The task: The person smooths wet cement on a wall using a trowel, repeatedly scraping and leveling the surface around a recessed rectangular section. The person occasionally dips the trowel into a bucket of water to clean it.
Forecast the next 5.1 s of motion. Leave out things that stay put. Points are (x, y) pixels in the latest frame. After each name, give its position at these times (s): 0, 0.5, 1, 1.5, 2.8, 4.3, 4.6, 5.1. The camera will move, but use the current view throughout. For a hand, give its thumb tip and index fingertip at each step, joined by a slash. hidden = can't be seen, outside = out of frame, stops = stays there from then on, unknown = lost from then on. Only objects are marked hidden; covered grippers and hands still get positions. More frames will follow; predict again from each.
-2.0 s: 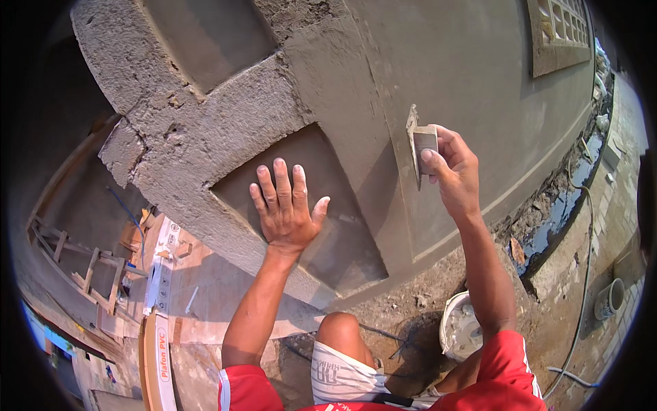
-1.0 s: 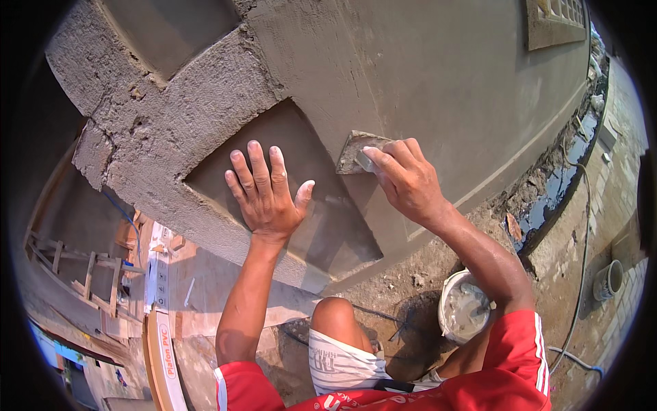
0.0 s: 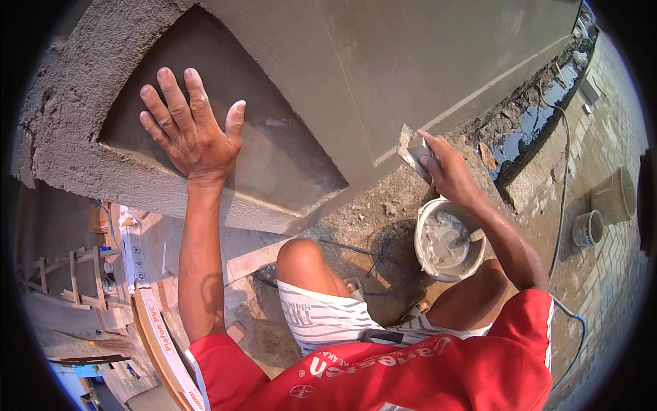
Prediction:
small rectangular trowel with wooden block handle: (415, 153) (451, 240) (433, 245) (452, 242) outside (314, 21) (342, 65) (279, 30)
left hand: (243, 99)/(192, 67) (238, 97)/(190, 61) (220, 91)/(175, 65) (235, 103)/(186, 69) (249, 101)/(203, 72) stops
right hand: (428, 160)/(421, 135) (456, 234)/(454, 233) (437, 243)/(436, 239) (458, 241)/(449, 236) outside (336, 42)/outside (355, 78)/(352, 29) (301, 53)/(289, 3)

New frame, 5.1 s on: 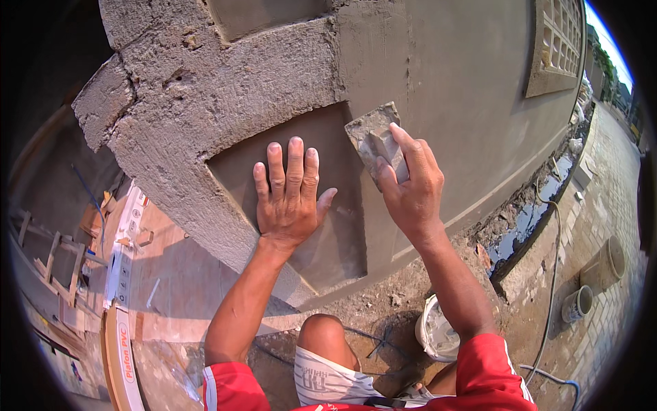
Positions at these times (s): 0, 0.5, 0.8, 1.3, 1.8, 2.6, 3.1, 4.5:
small rectangular trowel with wooden block handle: (379, 144) (396, 202) (383, 215) (385, 117) (401, 161) (406, 123) (403, 225) (372, 214)
right hand: (387, 165)/(395, 128) (394, 216)/(406, 189) (389, 225)/(395, 204) (398, 135)/(407, 100) (407, 176)/(417, 143) (415, 138)/(426, 104) (403, 238)/(413, 216) (377, 235)/(382, 213)

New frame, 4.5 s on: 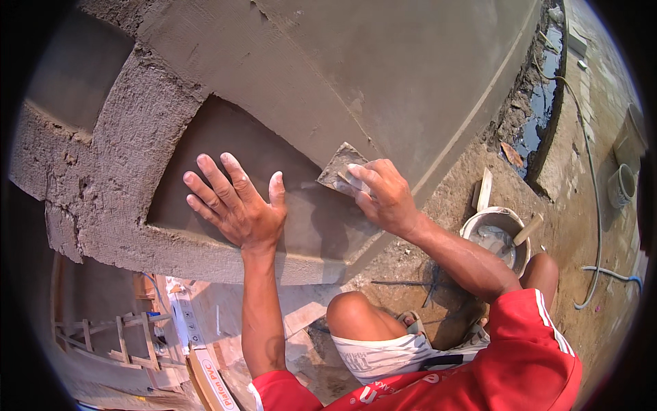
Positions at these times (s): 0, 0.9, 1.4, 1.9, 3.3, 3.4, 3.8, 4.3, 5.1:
small rectangular trowel with wooden block handle: (345, 173) (342, 138) (385, 186) (372, 177) (393, 179) (376, 136) (376, 188) (374, 187) (394, 202)
right hand: (364, 191)/(353, 168) (360, 160)/(352, 130) (393, 195)/(390, 171) (380, 190)/(376, 167) (402, 188)/(400, 163) (387, 151)/(387, 117) (382, 201)/(381, 181) (387, 198)/(383, 183) (399, 209)/(399, 192)

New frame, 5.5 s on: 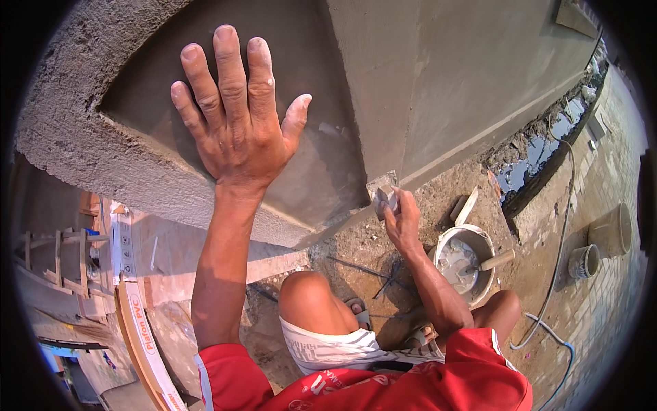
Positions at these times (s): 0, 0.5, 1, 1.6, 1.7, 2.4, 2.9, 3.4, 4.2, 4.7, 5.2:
small rectangular trowel with wooden block handle: (384, 193) (381, 174) (387, 165) (402, 153) (401, 166) (374, 186) (393, 178) (395, 183) (415, 148) (385, 172) (396, 210)
right hand: (391, 203)/(397, 183) (383, 190)/(391, 169) (390, 184)/(399, 163) (404, 170)/(413, 148) (404, 178)/(412, 158) (376, 192)/(388, 177) (395, 190)/(405, 165) (399, 189)/(407, 166) (412, 168)/(427, 141) (387, 185)/(393, 162) (403, 213)/(393, 199)

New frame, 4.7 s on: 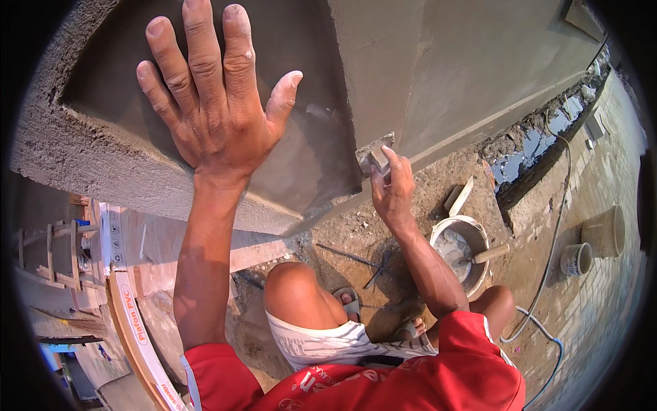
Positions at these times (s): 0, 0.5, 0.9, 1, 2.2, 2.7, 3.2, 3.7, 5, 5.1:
small rectangular trowel with wooden block handle: (377, 157) (387, 197) (375, 184) (369, 175) (370, 190) (378, 180) (376, 173) (362, 78) (383, 104) (383, 162)
right hand: (378, 171)/(385, 147) (395, 201)/(384, 186) (375, 194)/(380, 181) (372, 187)/(376, 171) (371, 199)/(378, 179) (377, 190)/(386, 168) (378, 184)/(386, 159) (371, 109)/(385, 67) (389, 132)/(399, 100) (385, 171)/(392, 148)

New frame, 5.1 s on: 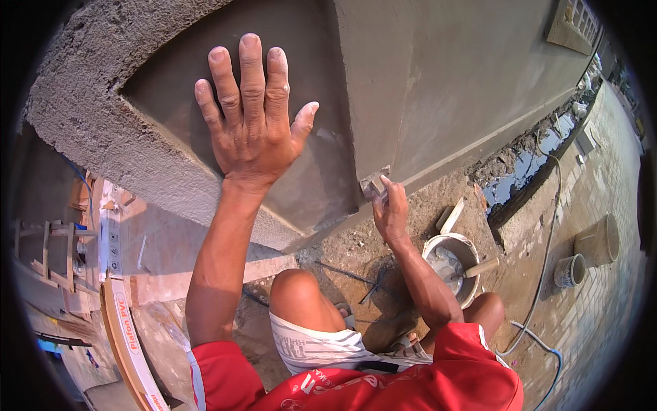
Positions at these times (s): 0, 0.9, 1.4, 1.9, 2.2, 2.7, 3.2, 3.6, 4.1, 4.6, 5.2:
small rectangular trowel with wooden block handle: (376, 184) (403, 155) (382, 130) (419, 196) (452, 235) (440, 265) (436, 264) (441, 267) (436, 293) (424, 293) (424, 285)
right hand: (378, 192)/(384, 171) (403, 165)/(410, 138) (380, 146)/(391, 121) (426, 198)/(431, 184) (460, 232)/(456, 225) (448, 262)/(443, 258) (443, 261)/(439, 256) (449, 262)/(444, 259) (442, 286)/(440, 284) (432, 289)/(428, 286) (432, 277)/(426, 276)

